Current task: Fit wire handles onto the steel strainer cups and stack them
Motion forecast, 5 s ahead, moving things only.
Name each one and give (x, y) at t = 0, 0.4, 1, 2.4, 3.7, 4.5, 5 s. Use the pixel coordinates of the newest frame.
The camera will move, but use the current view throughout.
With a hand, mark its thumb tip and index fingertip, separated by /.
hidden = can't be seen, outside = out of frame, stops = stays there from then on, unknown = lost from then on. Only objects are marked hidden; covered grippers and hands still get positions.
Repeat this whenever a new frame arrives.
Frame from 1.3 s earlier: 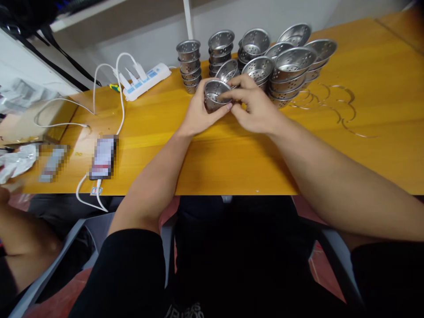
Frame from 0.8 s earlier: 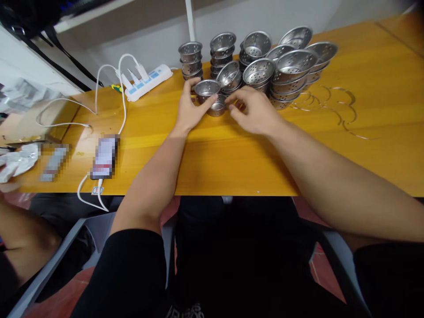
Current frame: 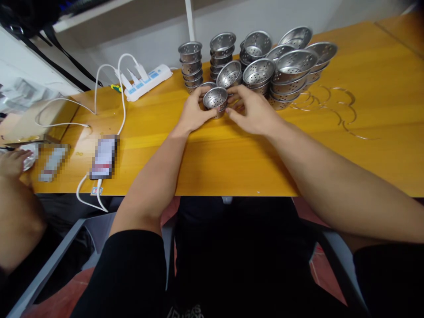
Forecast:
perforated steel strainer cup: (190, 51) (190, 51) (190, 51) (190, 51) (190, 51) (171, 63) (158, 71)
perforated steel strainer cup: (191, 65) (191, 65) (191, 65) (191, 65) (191, 65) (174, 76) (162, 83)
short stack of steel strainer cups: (193, 78) (193, 78) (193, 78) (193, 78) (193, 78) (179, 87) (170, 93)
perforated steel strainer cup: (192, 88) (192, 88) (192, 88) (192, 88) (192, 88) (179, 98) (171, 103)
left hand: (221, 111)/(213, 90) (208, 94)/(203, 84) (199, 106)/(201, 96) (198, 103)/(193, 91) (187, 93)/(175, 85) unknown
right hand: (221, 112)/(221, 94) (220, 108)/(219, 94) (215, 128)/(211, 118) (215, 129)/(214, 125) stops

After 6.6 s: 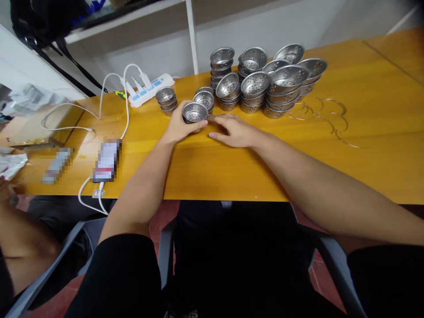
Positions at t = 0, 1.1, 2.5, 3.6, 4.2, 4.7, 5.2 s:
perforated steel strainer cup: (195, 113) (196, 112) (194, 111) (198, 107) (215, 113) stops
thin curved wire handle: (348, 144) (348, 144) hidden (228, 94) (219, 105) stops
left hand: (206, 127)/(197, 106) (207, 122)/(197, 106) (208, 123)/(196, 101) (210, 120)/(197, 95) (219, 126)/(215, 104) (226, 132)/(218, 104) (222, 126)/(216, 103)
right hand: (209, 136)/(203, 119) (218, 130)/(219, 130) (325, 133)/(338, 134) (225, 100)/(234, 101) (211, 108)/(220, 110) (210, 108)/(222, 111) (210, 107)/(219, 108)

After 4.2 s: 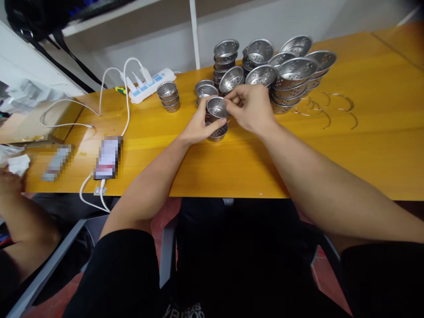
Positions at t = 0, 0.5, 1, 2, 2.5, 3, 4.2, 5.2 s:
perforated steel strainer cup: (217, 109) (219, 111) (217, 110) (216, 106) (216, 106) (209, 103) (229, 99) (237, 109)
perforated steel strainer cup: (217, 133) (217, 133) (217, 133) (217, 133) (217, 133) (217, 133) (214, 130) (205, 118)
thin curved wire handle: (223, 100) (224, 101) (221, 100) (218, 109) (218, 109) (216, 103) hidden hidden
left hand: (222, 122)/(218, 99) (229, 128)/(220, 100) (225, 122)/(218, 99) (223, 121)/(220, 97) (223, 121)/(220, 98) (217, 117)/(212, 89) (218, 144)/(217, 119) (209, 132)/(209, 108)
right hand: (214, 104)/(223, 105) (212, 104)/(225, 107) (213, 103)/(222, 104) (217, 111)/(227, 107) (216, 113)/(226, 108) (213, 109)/(220, 104) (225, 109)/(237, 105) (247, 118)/(245, 113)

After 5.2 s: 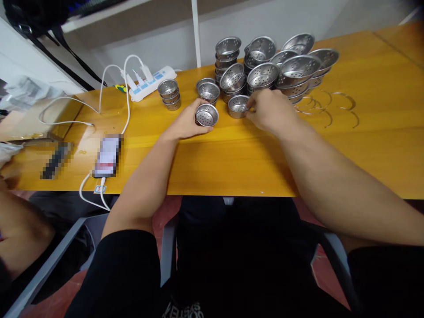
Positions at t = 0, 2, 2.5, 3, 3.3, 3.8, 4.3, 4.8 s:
perforated steel strainer cup: (207, 116) (206, 115) (206, 114) (217, 119) (221, 116) (218, 111) (218, 110) (216, 108)
thin curved wire handle: hidden hidden (336, 95) (314, 106) (249, 100) (234, 101) (230, 97) (228, 92)
left hand: (210, 130)/(210, 106) (217, 129)/(209, 107) (217, 130)/(209, 107) (224, 138)/(222, 113) (224, 135)/(234, 106) (223, 126)/(224, 106) (225, 127)/(224, 101) (226, 125)/(218, 96)

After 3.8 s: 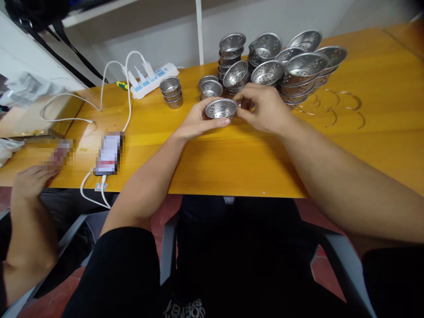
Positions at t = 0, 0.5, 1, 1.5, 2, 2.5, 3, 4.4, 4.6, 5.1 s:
thin curved wire handle: (237, 100) (233, 95) (231, 90) (234, 93) (238, 95) (235, 98) (230, 102) (229, 111) (227, 112) (225, 108)
left hand: (225, 125)/(227, 104) (228, 125)/(227, 100) (228, 124)/(221, 94) (221, 118)/(220, 93) (226, 123)/(224, 92) (229, 123)/(225, 96) (236, 125)/(225, 101) (232, 127)/(229, 100) (231, 127)/(228, 101) (226, 125)/(221, 99)
right hand: (231, 111)/(233, 107) (226, 104)/(233, 102) (230, 95)/(235, 96) (227, 95)/(234, 97) (225, 98)/(231, 99) (225, 103)/(233, 103) (220, 101)/(226, 105) (227, 120)/(234, 113) (226, 121)/(232, 114) (224, 120)/(225, 115)

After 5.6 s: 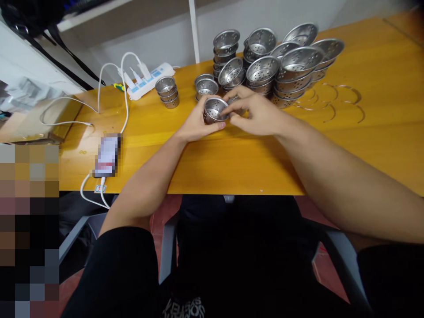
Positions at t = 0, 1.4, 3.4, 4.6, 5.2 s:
perforated steel strainer cup: (216, 110) (240, 95) stops
short stack of steel strainer cups: (166, 88) (166, 88) hidden (157, 92) (181, 94)
left hand: (223, 126)/(220, 100) (209, 107)/(198, 96) unknown
right hand: (223, 123)/(222, 121) (238, 108)/(241, 102) (224, 118)/(223, 115) (219, 124)/(223, 125) (221, 127)/(222, 126)

